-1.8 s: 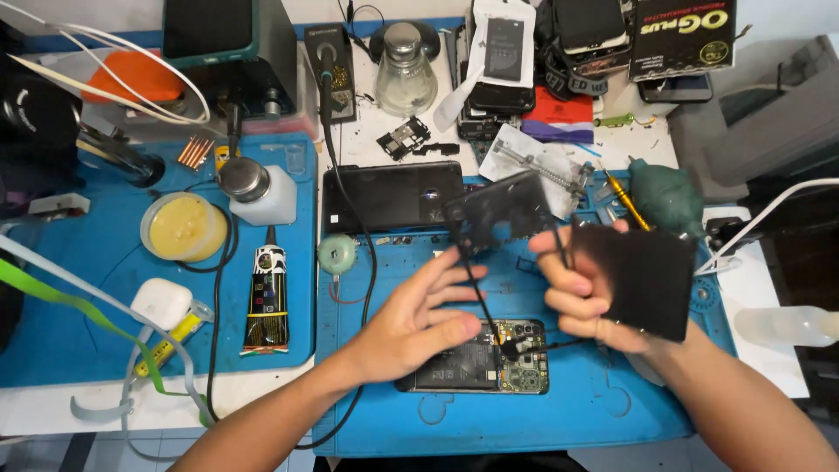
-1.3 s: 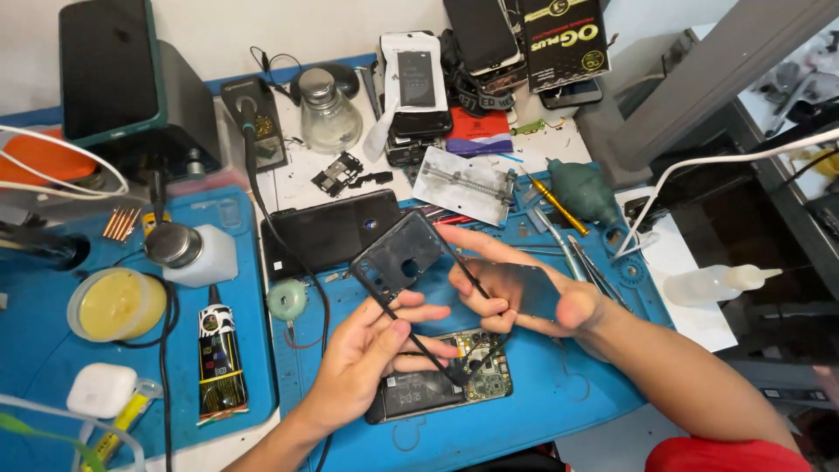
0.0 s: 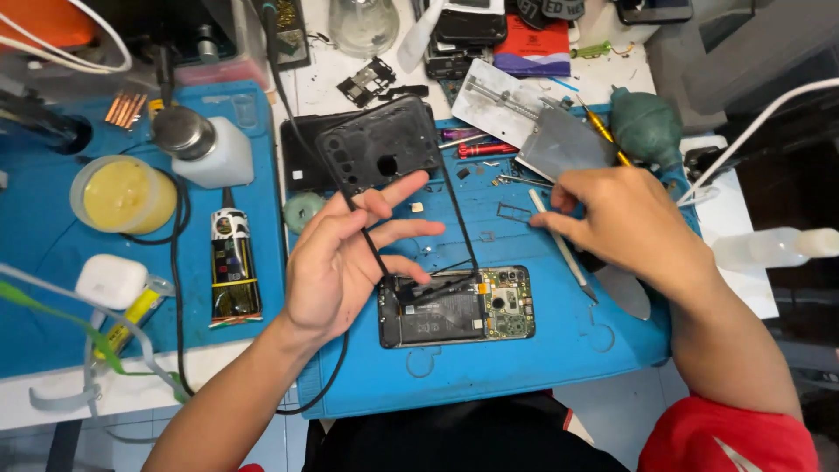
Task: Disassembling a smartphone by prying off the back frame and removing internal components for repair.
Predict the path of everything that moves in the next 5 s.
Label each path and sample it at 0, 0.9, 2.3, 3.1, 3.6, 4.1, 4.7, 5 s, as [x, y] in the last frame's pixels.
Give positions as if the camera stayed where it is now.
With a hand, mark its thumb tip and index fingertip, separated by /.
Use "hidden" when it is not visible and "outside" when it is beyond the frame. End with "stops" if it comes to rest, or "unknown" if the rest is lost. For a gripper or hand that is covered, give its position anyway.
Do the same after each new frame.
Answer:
black plastic phone frame: [400, 199] [439, 230] [428, 253] [426, 271] [425, 284] [419, 295] [415, 304] [412, 309]
white-handled craft knife: [561, 244] [549, 189] [523, 197] [495, 180] [549, 185] [546, 189] [538, 196] hidden
left hand: [364, 211]/[388, 222] [405, 226]/[419, 248] [403, 221]/[433, 185] [413, 247]/[423, 168] [420, 253]/[459, 226] [426, 254]/[459, 242] [424, 262]/[459, 248] [425, 262]/[459, 246]
right hand: [535, 225]/[569, 213] [542, 196]/[502, 184] [482, 231]/[485, 179] [517, 188]/[497, 167] [495, 211]/[473, 204] [489, 221]/[466, 213] [490, 221]/[460, 221] [486, 230]/[462, 225]

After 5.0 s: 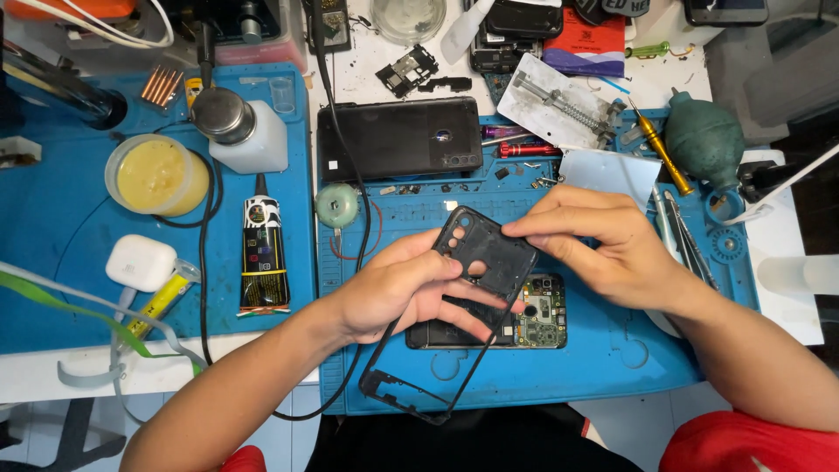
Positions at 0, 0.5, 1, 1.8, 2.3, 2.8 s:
white-handled craft knife: hidden hidden hidden [566, 201] [591, 187] [584, 179]
left hand: [466, 266]/[501, 252] [477, 274]/[503, 231] [475, 277]/[504, 237] [466, 267]/[492, 222] stops
right hand: [534, 238]/[508, 231] [535, 249]/[505, 243] [559, 243]/[532, 238] [576, 201]/[552, 184] [587, 170]/[563, 151] [581, 161]/[565, 155]

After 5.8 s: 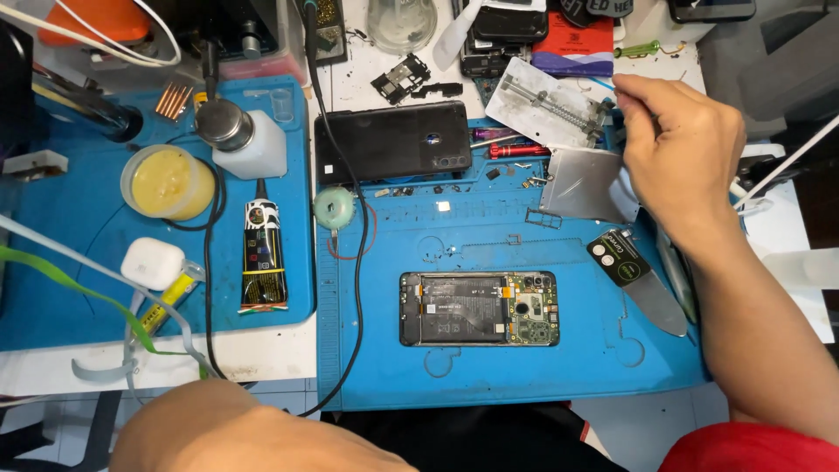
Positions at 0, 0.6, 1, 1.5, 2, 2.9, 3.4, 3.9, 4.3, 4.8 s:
black plastic phone frame: hidden [417, 306] [417, 311] [405, 292] [371, 246] [372, 242] [373, 244] [371, 239] [371, 243] [374, 253]
white-handled craft knife: hidden hidden hidden [535, 259] [504, 239] [530, 253] [530, 260] stops
left hand: outside [449, 263]/[465, 227] [453, 267]/[474, 231] [458, 310]/[477, 229] [461, 264]/[471, 281] [462, 259]/[470, 281] [466, 263]/[473, 286] [464, 261]/[470, 291] [465, 260]/[473, 284] [467, 266]/[473, 291]
right hand: [629, 94]/[619, 81] [522, 233]/[497, 209] [500, 262]/[480, 245] [514, 236]/[509, 221] [498, 259]/[487, 225] [495, 251]/[482, 237] [494, 254]/[483, 241] [495, 254]/[483, 245] [496, 254]/[481, 241] [493, 258]/[483, 251]

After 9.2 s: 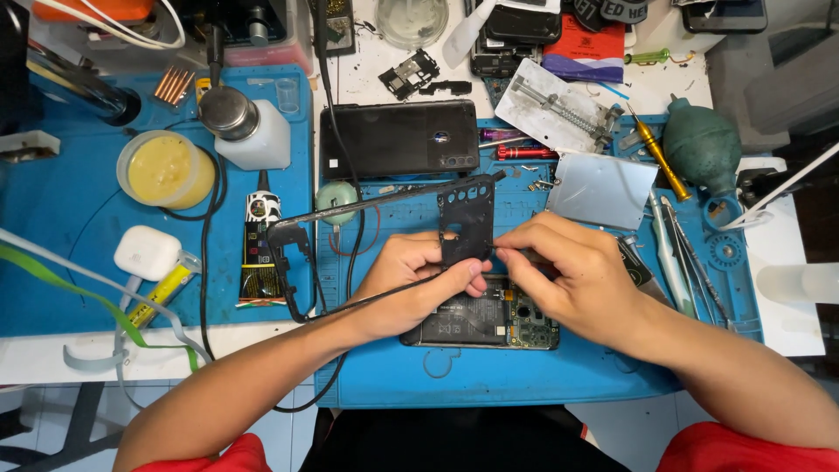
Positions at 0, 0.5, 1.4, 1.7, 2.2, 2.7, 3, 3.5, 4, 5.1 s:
right hand: [507, 244]/[496, 248] [509, 241]/[493, 245] [502, 247]/[492, 253] [506, 244]/[494, 250] [502, 250]/[491, 256] [508, 248]/[490, 252] [507, 250]/[487, 253] [503, 251]/[488, 258] [507, 255]/[495, 265] [507, 250]/[494, 257]

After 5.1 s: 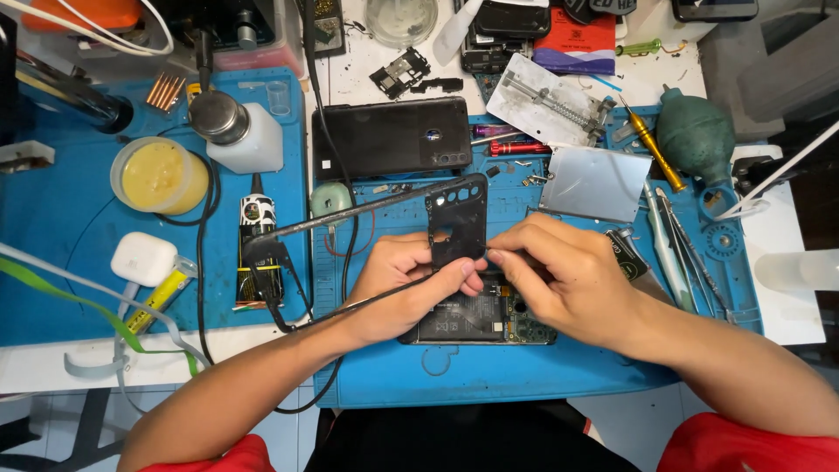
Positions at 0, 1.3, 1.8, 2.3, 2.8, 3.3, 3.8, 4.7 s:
black plastic phone frame: [372, 249] [371, 250] [372, 250] [373, 245] [378, 241] [371, 250] [402, 228] [428, 179]
left hand: [475, 263]/[481, 284] [473, 265]/[480, 286] [473, 263]/[478, 285] [473, 264]/[470, 263] [471, 267]/[469, 268] [472, 270]/[471, 270] [495, 269]/[489, 274] [465, 255]/[476, 232]
right hand: [499, 246]/[486, 253] [497, 248]/[486, 254] [494, 253]/[487, 263] [496, 249]/[486, 256] [496, 257]/[490, 265] [495, 256]/[488, 262] [526, 247]/[523, 226] [540, 231]/[544, 211]

